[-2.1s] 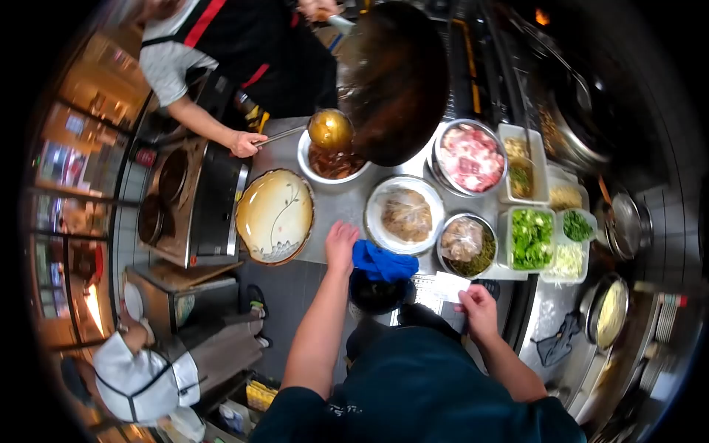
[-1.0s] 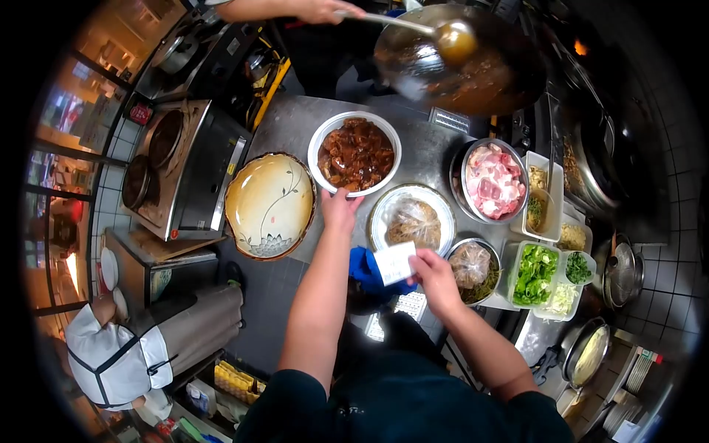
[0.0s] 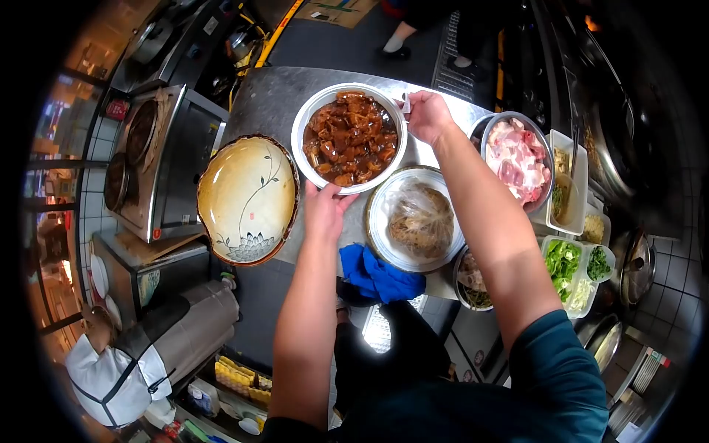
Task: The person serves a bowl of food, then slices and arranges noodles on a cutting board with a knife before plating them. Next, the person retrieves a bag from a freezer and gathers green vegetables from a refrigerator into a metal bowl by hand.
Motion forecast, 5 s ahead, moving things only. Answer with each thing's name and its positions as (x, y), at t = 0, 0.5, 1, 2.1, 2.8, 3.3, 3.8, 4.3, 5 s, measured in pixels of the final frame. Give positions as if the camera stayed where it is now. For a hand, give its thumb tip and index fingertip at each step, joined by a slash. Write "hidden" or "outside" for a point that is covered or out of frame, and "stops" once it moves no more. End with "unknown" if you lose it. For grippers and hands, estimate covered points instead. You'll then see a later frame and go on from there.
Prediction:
white bowl of braised meat: (350, 138) (348, 129) (187, 210) (112, 291) (116, 292) stops
white paper order slip: (405, 105) (427, 81) (247, 86) (103, 262) hidden hidden hidden hidden hidden
left hand: (338, 186)/(325, 164) (338, 177)/(325, 157) (204, 266)/(192, 233) (125, 303)/(123, 302) (126, 304)/(126, 303) (173, 328)/(171, 329) (271, 423)/(264, 419) (288, 419)/(280, 411) (302, 413)/(294, 400)
right hand: (410, 94)/(401, 94) (437, 80)/(436, 81) (252, 90)/(245, 99) (101, 257)/(102, 260) (109, 263)/(113, 263) (115, 291)/(108, 283) (260, 357)/(240, 338) (343, 420)/(341, 397) outside

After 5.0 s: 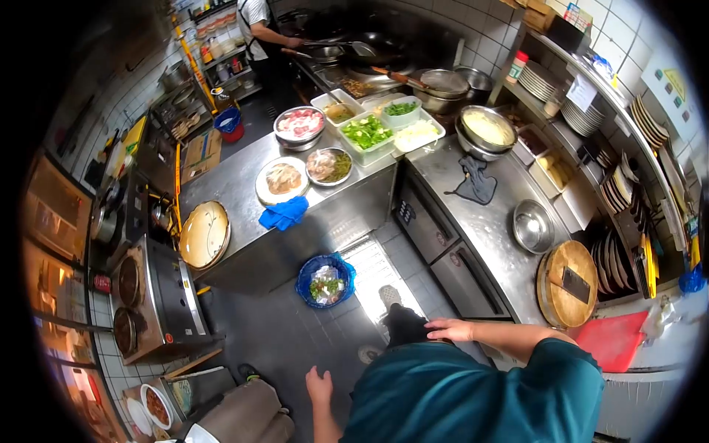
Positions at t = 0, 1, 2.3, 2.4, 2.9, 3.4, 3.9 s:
left hand: (328, 373)/(314, 366) (369, 410)/(360, 410) (345, 398)/(336, 391) (342, 388)/(333, 380) (364, 316)/(351, 309) (411, 272)/(400, 268) (400, 251)/(394, 247)
right hand: (428, 336)/(426, 326) (394, 308)/(386, 300) (426, 328)/(427, 313) (440, 313)/(442, 297) (488, 246)/(490, 233) (531, 174)/(533, 166) (529, 247)/(522, 252)

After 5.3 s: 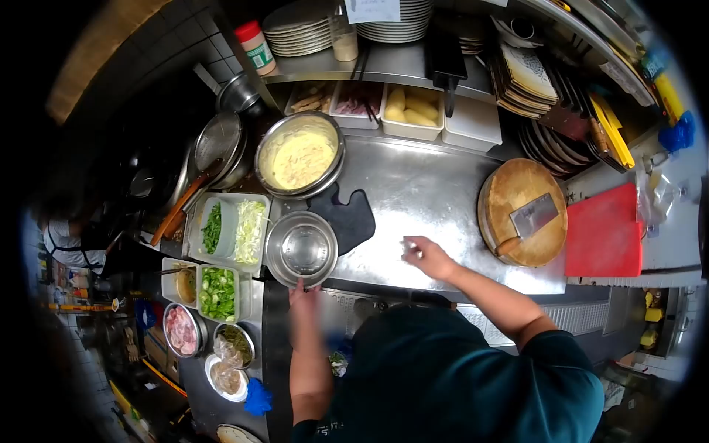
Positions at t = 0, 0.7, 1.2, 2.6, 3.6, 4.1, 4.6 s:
blue cloth: (257, 398) (257, 398) (257, 398) (250, 407) (242, 377) (251, 380) (251, 380)
white rectangular lid: (473, 121) (470, 125) (440, 115) (419, 140) (411, 114) stops
left hand: (300, 278)/(297, 273) (337, 317)/(340, 316) (375, 308)/(369, 305) (238, 389)/(240, 407) (247, 379)/(228, 385) (249, 375)/(231, 377) (331, 329)/(313, 313)
right hand: (404, 258)/(405, 237) (495, 136)/(499, 144) (473, 125)/(469, 124) (449, 194)/(448, 180) (439, 226)/(440, 213) (442, 231)/(442, 217) (499, 257)/(502, 243)

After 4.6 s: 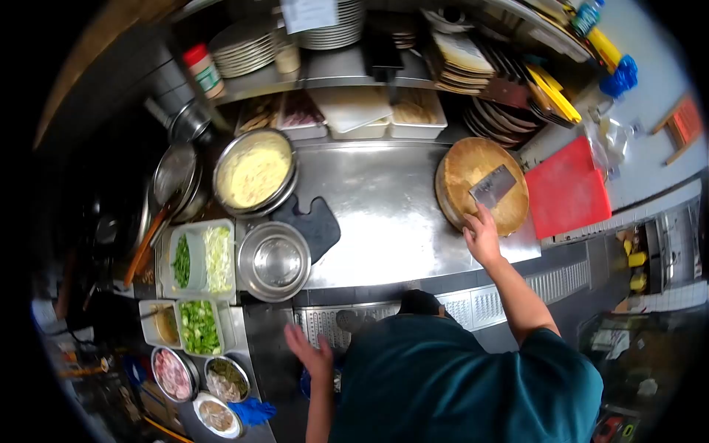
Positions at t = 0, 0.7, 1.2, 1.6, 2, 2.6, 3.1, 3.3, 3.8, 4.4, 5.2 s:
translucent rectangular food tub: (417, 114) (417, 114) (418, 129) (413, 158) (407, 187) (409, 196) stops
stack of pale noodle slices: hidden hidden hidden (421, 139) (421, 139) (416, 181) (408, 183) (413, 186) (418, 181) (421, 182) (478, 154)
left hand: (319, 338)/(297, 325) (469, 188)/(467, 173) (427, 202)/(420, 189) (393, 203)/(385, 202) (406, 195)/(388, 180) (413, 185)/(400, 174) (402, 182)/(402, 181) (405, 185)/(405, 185) (422, 188)/(415, 184) (430, 185)/(420, 179) (477, 163)/(479, 147)
right hand: (467, 229)/(467, 216) (496, 163)/(494, 149) (436, 144)/(426, 141) (419, 200)/(414, 199) (444, 220)/(429, 212) (479, 202)/(473, 192) (489, 188)/(484, 181) stops

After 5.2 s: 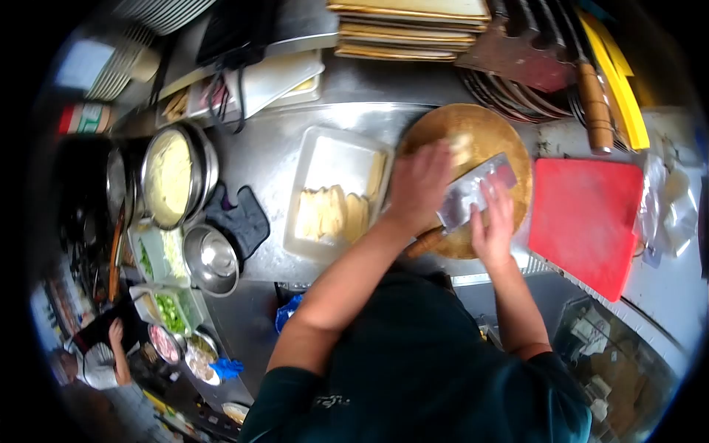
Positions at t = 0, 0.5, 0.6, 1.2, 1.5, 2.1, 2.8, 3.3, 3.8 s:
white rectangular lid: (276, 81) (276, 81) (276, 81) (276, 81) (276, 81) (276, 81) (276, 81) (273, 81) (341, 196)
stack of pale noodle slices: (376, 174) (376, 174) (376, 173) (359, 167) (439, 202) (440, 216) (510, 223) (515, 244) (509, 234)
left hand: (441, 177)/(449, 152) (355, 185)/(347, 174) (373, 182)/(365, 169) (367, 184)/(361, 169) (360, 220)/(356, 215) (355, 233)/(349, 234) (284, 246)/(252, 245) (245, 102)/(253, 104) (292, 245)/(289, 237)
right hand: (475, 205)/(479, 184) (471, 209)/(474, 189) (461, 212)/(462, 193) (446, 229)/(454, 199) (436, 204)/(425, 182) (440, 223)/(437, 202) (512, 228)/(511, 205) (515, 249)/(522, 228) (510, 237)/(516, 218)

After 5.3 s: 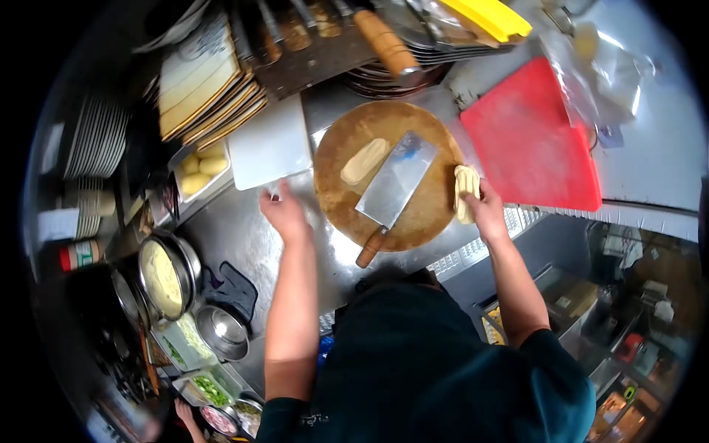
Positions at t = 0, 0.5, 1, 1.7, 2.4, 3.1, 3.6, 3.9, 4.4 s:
translucent rectangular food tub: (275, 181) (292, 178) stops
stack of pale noodle slices: (364, 161) (382, 158) (452, 195) (397, 192) (391, 204) (391, 195) (398, 195) stops
stack of pale noodle slices: (466, 193) (459, 192) (469, 200) (410, 188) (411, 194) (413, 195) (417, 193) stops
cleaver with wooden handle: (395, 179) (395, 179) (395, 179) (377, 163) stops
left hand: (281, 180)/(271, 187) (385, 175)/(372, 164) (460, 223)/(440, 179) (396, 223)/(389, 200) (391, 228)/(386, 213) (394, 199)/(384, 202) (408, 213)/(390, 209) (409, 214)/(392, 208) (416, 210)/(392, 199)
right hand: (462, 191)/(463, 181) (468, 194)/(464, 175) (461, 203)/(451, 185) (400, 207)/(418, 170) (408, 206)/(420, 169) (411, 212)/(421, 172) (417, 207)/(422, 173) stops

